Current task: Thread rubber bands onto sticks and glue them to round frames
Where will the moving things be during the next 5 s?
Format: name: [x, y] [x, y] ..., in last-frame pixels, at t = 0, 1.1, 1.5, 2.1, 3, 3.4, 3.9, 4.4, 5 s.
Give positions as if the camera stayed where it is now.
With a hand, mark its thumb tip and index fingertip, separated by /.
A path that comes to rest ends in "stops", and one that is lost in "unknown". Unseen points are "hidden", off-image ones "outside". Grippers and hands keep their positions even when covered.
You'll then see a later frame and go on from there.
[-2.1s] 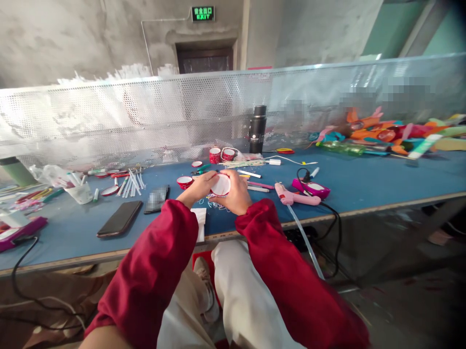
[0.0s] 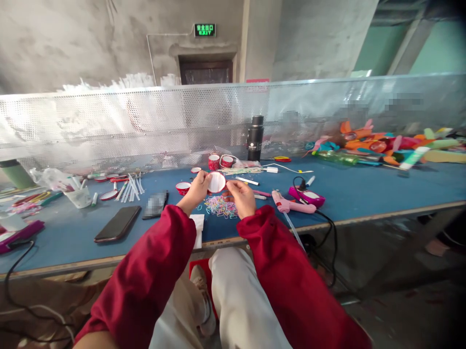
round red frame with white face: [216, 182] [218, 190] [218, 191] [222, 187] [221, 189] [222, 189] [220, 186] [216, 190] [235, 181]
left hand: [213, 174]/[211, 179] [216, 180]/[215, 182] [214, 182]/[214, 183] [224, 197]/[223, 176] [219, 198]/[224, 183] [219, 198]/[225, 185] [215, 177]/[216, 174] [216, 179]/[217, 180] [214, 196]/[212, 199]
right hand: [228, 181]/[227, 183] [226, 188]/[226, 188] [227, 189]/[225, 189] [233, 183]/[228, 180] [231, 186]/[225, 184] [232, 186]/[226, 183] [229, 184]/[225, 179] [224, 188]/[220, 181] [244, 181]/[240, 177]

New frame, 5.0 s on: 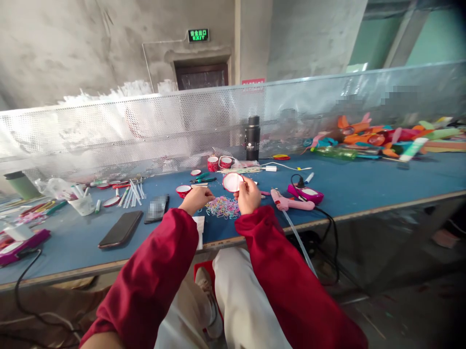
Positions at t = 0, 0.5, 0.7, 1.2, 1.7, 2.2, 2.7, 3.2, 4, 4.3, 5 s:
round red frame with white face: [233, 182] [231, 184] [230, 183] [230, 185] [215, 193] [215, 194] [215, 194] [215, 193] [219, 205] stops
left hand: [214, 198]/[212, 200] [209, 198]/[209, 200] [211, 191]/[211, 192] [214, 187]/[210, 187] [223, 199]/[221, 192] [219, 195]/[216, 192] [220, 193]/[219, 192] [220, 189]/[215, 190] [213, 186]/[210, 187] [220, 192]/[217, 192] [221, 189]/[215, 190]
right hand: [242, 182]/[238, 178] [240, 182]/[236, 178] [239, 183]/[236, 179] [236, 183]/[234, 180] [220, 192]/[224, 194] [219, 192]/[225, 194] [219, 192]/[224, 195] [220, 189]/[224, 196] [225, 194]/[225, 195] [217, 192]/[217, 191] [224, 191]/[225, 195]

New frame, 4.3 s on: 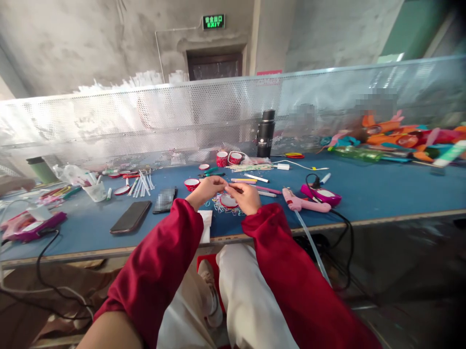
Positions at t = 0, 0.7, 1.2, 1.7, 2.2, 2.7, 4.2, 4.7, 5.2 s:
round red frame with white face: [229, 202] [229, 202] [229, 202] [228, 201] [233, 183] [234, 180] [231, 185] [236, 182] [239, 181]
left hand: [229, 187]/[226, 187] [231, 184]/[224, 184] [231, 184]/[237, 177] [226, 180]/[224, 183] [229, 184]/[227, 180] [232, 192]/[232, 175] [234, 193]/[230, 182] [234, 188]/[233, 193] [235, 198]/[236, 197]
right hand: [226, 187]/[226, 186] [233, 187]/[235, 191] [235, 183]/[235, 187] [237, 196]/[236, 199] [242, 182]/[244, 179] [240, 181]/[242, 178] [239, 181]/[235, 178] [244, 180]/[242, 178] [247, 180]/[245, 179]

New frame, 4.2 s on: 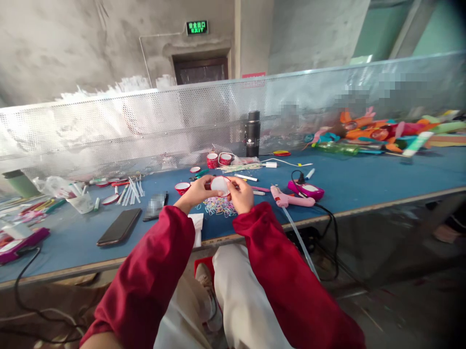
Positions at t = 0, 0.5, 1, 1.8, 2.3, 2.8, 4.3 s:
left hand: [223, 194]/[219, 183] [223, 189]/[222, 194] [224, 199]/[225, 198] [224, 201]/[227, 198] [216, 183]/[220, 180] [211, 180]/[217, 176] [213, 179]/[211, 182]
right hand: [227, 182]/[224, 179] [232, 180]/[231, 179] [236, 180]/[234, 179] [235, 180]/[234, 179] [231, 181]/[229, 180] [226, 183]/[224, 182] [225, 185]/[225, 185]

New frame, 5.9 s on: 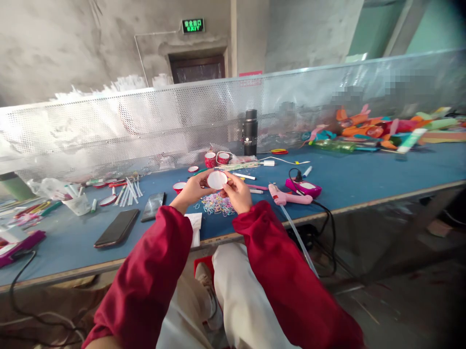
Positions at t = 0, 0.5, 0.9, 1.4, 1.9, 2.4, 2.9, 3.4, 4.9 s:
round red frame with white face: [217, 180] [218, 181] [218, 181] [217, 178] [216, 183] [216, 184] [218, 182] [213, 185] [209, 188]
left hand: [218, 192]/[217, 171] [219, 192]/[220, 174] [219, 192]/[220, 174] [210, 176]/[211, 176] [213, 178]/[212, 180] [220, 199]/[219, 170] [216, 181]/[216, 173] [211, 175]/[210, 179] [209, 178]/[206, 184]
right hand: [223, 184]/[223, 172] [224, 183]/[223, 173] [225, 184]/[223, 172] [222, 182]/[223, 170] [226, 181]/[224, 178] [226, 181]/[223, 179] [226, 180]/[224, 177] [222, 182]/[221, 179] [225, 180]/[222, 182]

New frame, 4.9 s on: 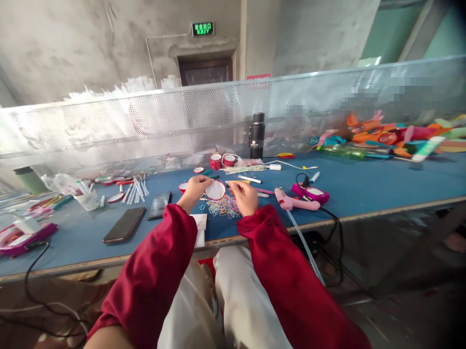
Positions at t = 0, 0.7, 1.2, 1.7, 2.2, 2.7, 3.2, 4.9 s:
left hand: [215, 180]/[212, 185] [212, 176]/[209, 177] [212, 178]/[209, 182] [215, 175]/[213, 176] [217, 183]/[215, 183] [235, 187]/[232, 185] [223, 184]/[226, 185] unknown
right hand: [231, 183]/[228, 185] [226, 201]/[218, 196] [227, 262]/[218, 255] [233, 244]/[226, 238] [230, 246]/[223, 241] [233, 248]/[225, 243] [233, 249]/[225, 244] [232, 248]/[225, 247]

